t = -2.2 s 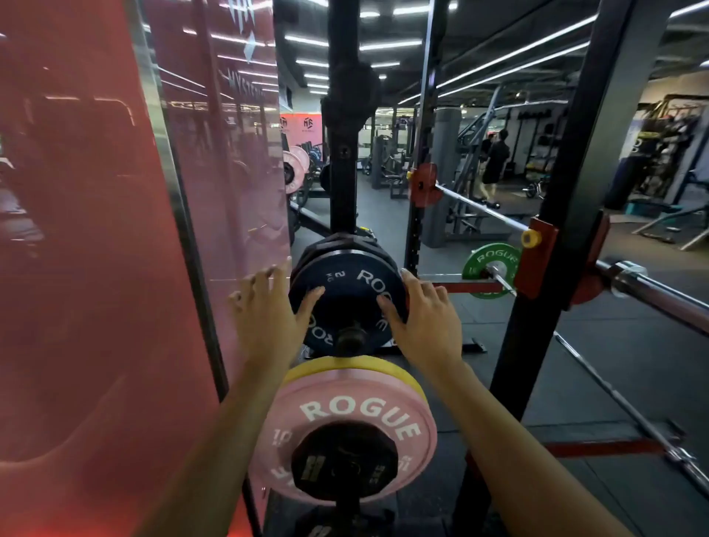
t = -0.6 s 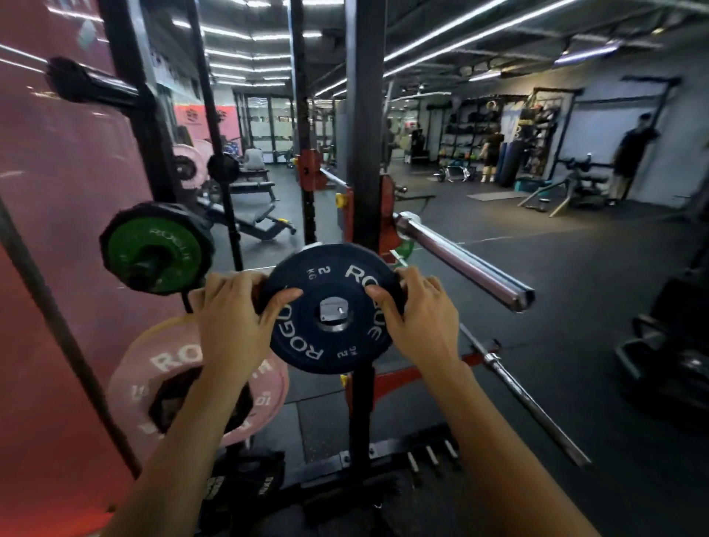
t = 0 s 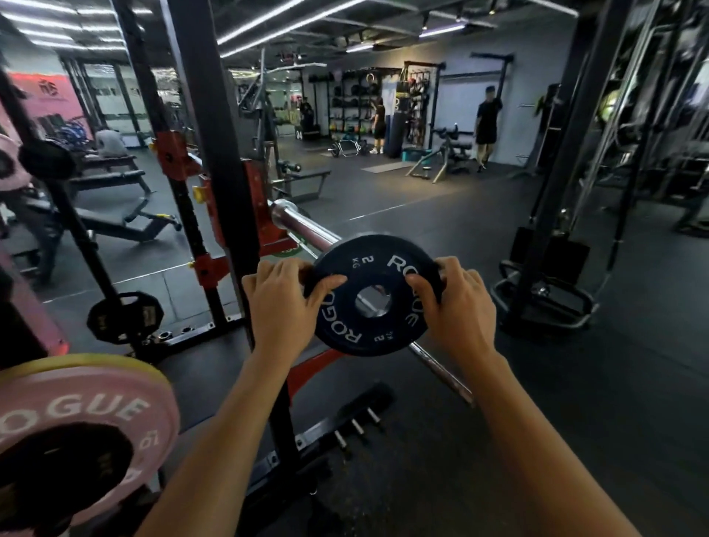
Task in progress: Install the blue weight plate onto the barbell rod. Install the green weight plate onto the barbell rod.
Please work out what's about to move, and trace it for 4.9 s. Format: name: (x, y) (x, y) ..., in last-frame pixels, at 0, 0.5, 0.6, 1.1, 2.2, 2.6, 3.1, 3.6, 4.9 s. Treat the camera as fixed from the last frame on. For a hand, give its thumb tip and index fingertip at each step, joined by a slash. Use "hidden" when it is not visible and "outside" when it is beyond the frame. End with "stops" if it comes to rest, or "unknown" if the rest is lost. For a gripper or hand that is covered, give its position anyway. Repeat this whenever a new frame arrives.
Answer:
blue Rogue weight plate: (373, 296) (404, 280) (403, 279) (376, 268) (294, 219) (286, 214) stops
left hand: (341, 276)/(309, 272) (384, 269)/(350, 274) (388, 269)/(353, 277) (364, 256)/(330, 265) (279, 212)/(258, 212) (271, 205)/(252, 200) (292, 218)/(271, 203) (365, 254)/(333, 237) outside
right hand: (413, 270)/(432, 268) (437, 253)/(442, 248) (432, 252)/(435, 246) (400, 246)/(403, 242) (312, 204)/(320, 198) (303, 199)/(312, 195) (334, 209)/(339, 195) (403, 234)/(400, 212) outside

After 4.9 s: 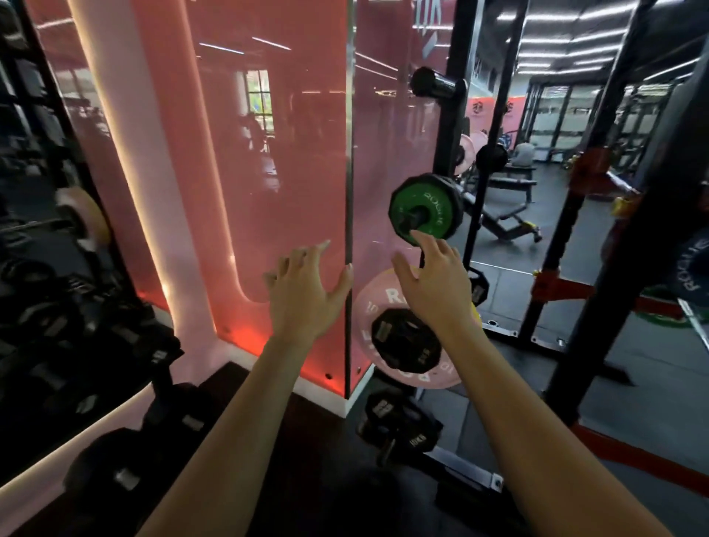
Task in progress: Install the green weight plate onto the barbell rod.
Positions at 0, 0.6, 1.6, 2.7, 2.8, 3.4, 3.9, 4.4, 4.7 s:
small green Rogue weight plate: (421, 211) (421, 211) (423, 215) (417, 222) (414, 223) (456, 260) outside outside outside
left hand: (350, 263)/(330, 239) (385, 212)/(375, 205) (402, 204)/(398, 198) (395, 209)/(389, 208) (392, 213)/(386, 210) (430, 244)/(420, 239) (707, 352)/(679, 330) outside outside
right hand: (401, 248)/(416, 229) (434, 211)/(448, 205) (433, 205)/(453, 204) (433, 212)/(446, 214) (429, 213)/(442, 216) (496, 257)/(512, 259) outside outside outside

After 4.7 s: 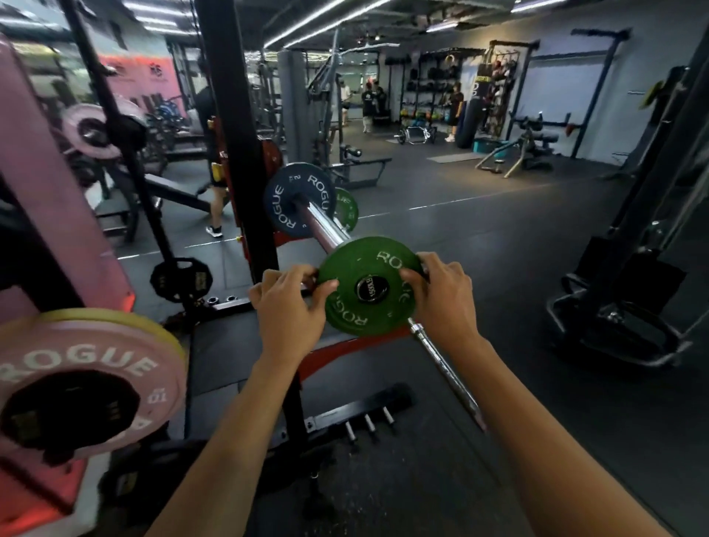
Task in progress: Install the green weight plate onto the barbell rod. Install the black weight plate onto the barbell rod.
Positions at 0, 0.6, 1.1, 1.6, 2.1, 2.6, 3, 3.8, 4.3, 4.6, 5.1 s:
small green Rogue weight plate: (371, 287) (354, 267) (320, 225) (303, 202) stops
left hand: (336, 282)/(318, 278) (330, 268)/(310, 265) (296, 222)/(284, 222) (285, 191)/(247, 175) (289, 199)/(257, 184) (326, 218)/(292, 202) (357, 250)/(322, 223) outside outside outside outside
right hand: (404, 267)/(412, 264) (389, 251)/(392, 248) (342, 209)/(350, 208) (321, 195)/(337, 178) (334, 190)/(349, 176) (377, 216)/(385, 192) (418, 244)/(420, 215) outside outside outside outside

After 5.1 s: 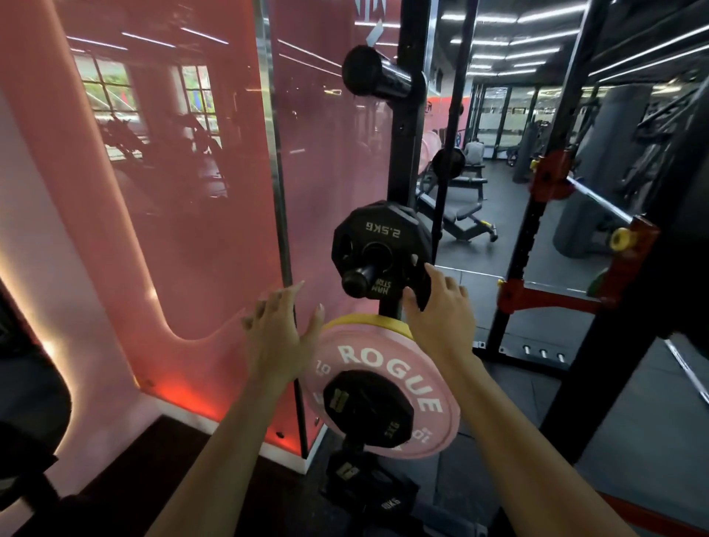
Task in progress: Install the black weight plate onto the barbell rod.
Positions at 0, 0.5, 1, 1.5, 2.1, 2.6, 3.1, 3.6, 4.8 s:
black 2.5 kg weight plate: (380, 254) (380, 254) (381, 255) (374, 264) (346, 368) outside hidden outside outside
left hand: (318, 306)/(303, 283) (339, 249)/(327, 230) (344, 243)/(340, 231) (335, 262)/(327, 252) (306, 339)/(292, 332) outside/(469, 534) outside outside outside
right hand: (409, 287)/(430, 266) (412, 256)/(436, 235) (417, 255)/(429, 232) (412, 268)/(422, 249) (406, 377)/(424, 350) unknown

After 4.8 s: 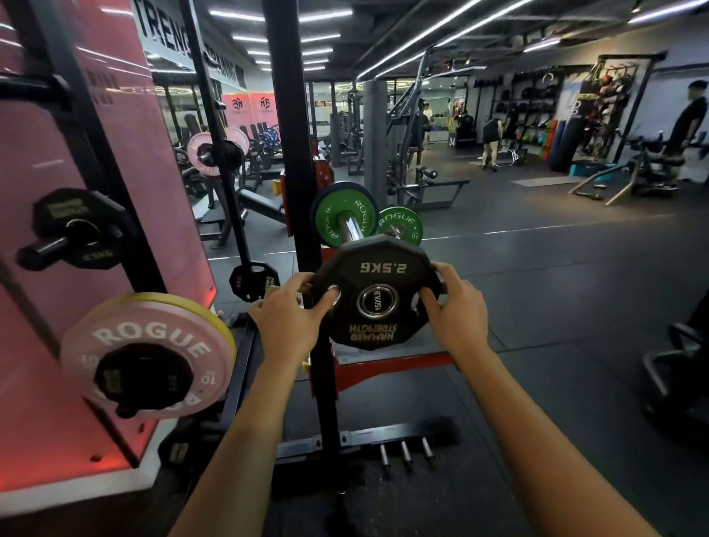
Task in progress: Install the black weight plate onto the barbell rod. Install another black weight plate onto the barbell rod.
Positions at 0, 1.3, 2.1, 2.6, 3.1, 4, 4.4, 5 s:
black 2.5 kg weight plate: (377, 297) (360, 258) (347, 224) stops
left hand: (336, 286)/(320, 281) (346, 248)/(319, 238) (333, 212)/(311, 198) (332, 213)/(306, 199) (337, 235)/(310, 218) (194, 327)/(179, 296) outside outside
right hand: (425, 289)/(430, 266) (383, 248)/(401, 230) (363, 213)/(377, 192) (367, 215)/(385, 195) (393, 229)/(409, 211) (303, 294)/(330, 261) outside outside

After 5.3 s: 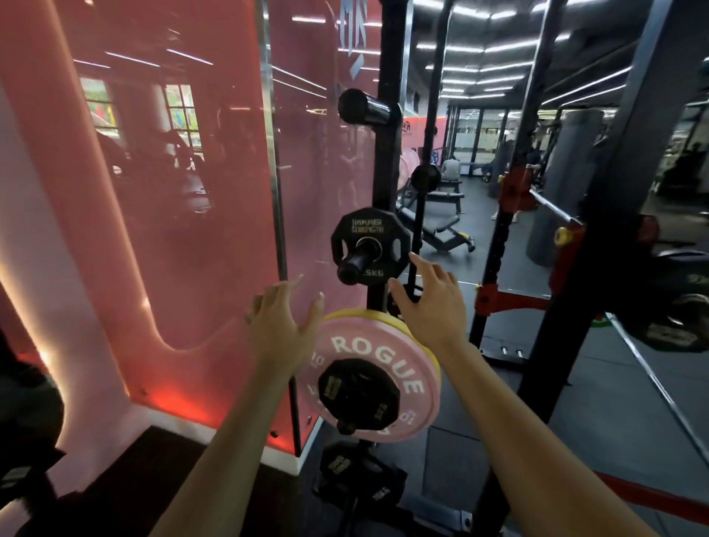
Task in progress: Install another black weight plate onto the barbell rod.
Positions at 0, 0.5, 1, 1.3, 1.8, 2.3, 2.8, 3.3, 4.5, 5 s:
black 2.5 kg weight plate: (370, 247) (370, 247) (372, 250) (372, 251) (365, 263) (342, 297) (438, 428) outside outside outside
left hand: (317, 296)/(300, 278) (325, 251)/(315, 239) (339, 240)/(335, 229) (338, 240)/(335, 230) (328, 246)/(326, 238) (301, 279)/(300, 264) (370, 371)/(368, 341) outside outside outside
right hand: (394, 278)/(414, 253) (389, 246)/(405, 224) (401, 244)/(409, 227) (396, 245)/(407, 230) (392, 259)/(403, 250) (375, 296)/(389, 284) (520, 480)/(554, 456) outside outside outside

